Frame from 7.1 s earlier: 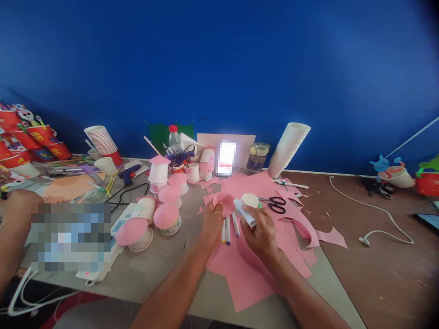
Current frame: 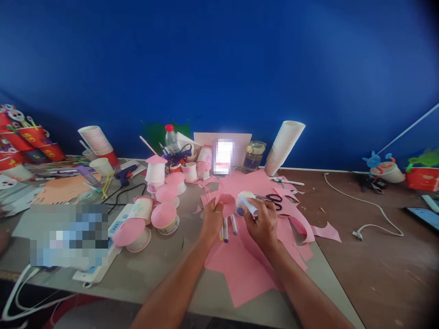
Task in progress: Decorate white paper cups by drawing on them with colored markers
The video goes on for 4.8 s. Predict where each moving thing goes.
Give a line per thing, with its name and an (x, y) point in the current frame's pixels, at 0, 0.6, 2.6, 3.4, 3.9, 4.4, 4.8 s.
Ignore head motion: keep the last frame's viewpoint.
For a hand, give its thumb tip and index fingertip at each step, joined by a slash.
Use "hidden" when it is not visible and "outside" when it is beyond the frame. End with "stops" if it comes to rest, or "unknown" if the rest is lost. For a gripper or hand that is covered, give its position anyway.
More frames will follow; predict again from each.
white glue tube: (248, 206) (237, 212) (238, 212) (241, 212) (241, 215) (254, 198) (254, 198)
left hand: (225, 202)/(227, 205) (225, 202)/(229, 206) (229, 199)/(228, 204) (217, 195)/(217, 196) (219, 195)/(218, 196) (230, 197)/(234, 197) (235, 202)/(241, 198)
right hand: (243, 206)/(242, 202) (237, 211)/(234, 207) (235, 212)/(232, 207) (240, 212)/(238, 209) (238, 215)/(236, 211) (243, 209)/(251, 192) (246, 208)/(253, 193)

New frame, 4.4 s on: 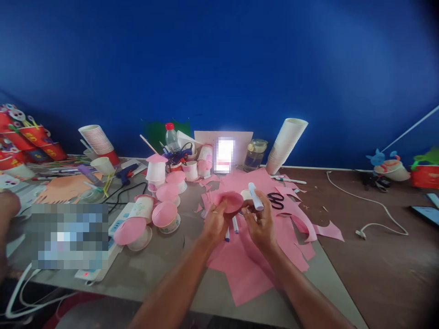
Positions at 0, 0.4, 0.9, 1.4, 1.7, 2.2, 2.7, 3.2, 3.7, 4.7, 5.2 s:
pink paper cone: (232, 202) (235, 205) (241, 201) (232, 207) (225, 198) (228, 201) (223, 200) (226, 201) (228, 200) (228, 205) (224, 205)
white glue tube: (255, 196) (256, 197) (263, 192) (252, 197) (254, 203) (239, 209) (240, 209) (243, 206) (239, 206) (238, 212) (228, 209)
left hand: (231, 196)/(236, 196) (237, 201)/(242, 197) (240, 209)/(235, 188) (236, 199)/(235, 198) (225, 192)/(222, 195) (228, 197)/(225, 199) (220, 192)/(219, 195) (224, 193)/(222, 195) (212, 187)/(225, 186) (226, 197)/(232, 197) (222, 192)/(232, 196)
right hand: (245, 208)/(253, 191) (247, 207)/(254, 192) (255, 203)/(259, 187) (245, 208)/(246, 192) (251, 209)/(248, 197) (237, 212)/(232, 202) (239, 213)/(235, 206) (242, 209)/(238, 202) (237, 209)/(233, 201) (236, 207)/(230, 213) (236, 218)/(222, 214)

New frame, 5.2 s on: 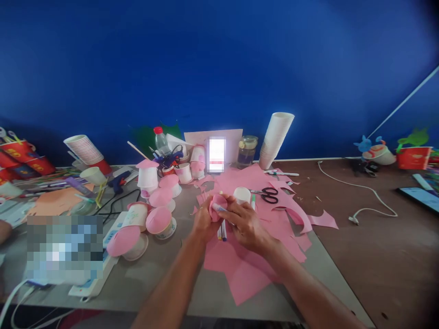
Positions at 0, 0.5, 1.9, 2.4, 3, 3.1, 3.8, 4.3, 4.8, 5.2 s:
pink paper cone: (217, 206) (219, 206) hidden (217, 201) (217, 199) (217, 199) (229, 205) (246, 200) (241, 203) (229, 202)
white glue tube: (222, 209) (231, 209) (232, 207) (232, 207) (230, 208) (236, 203) (250, 190) (265, 185) (262, 189) (276, 181)
right hand: (231, 217)/(216, 215) (229, 207)/(224, 204) (232, 211)/(225, 202) (234, 210)/(228, 202) (231, 211)/(224, 203) (237, 207)/(231, 199) (242, 203)/(248, 185) (259, 195)/(262, 179) (255, 200)/(259, 182) (282, 186)/(274, 175)

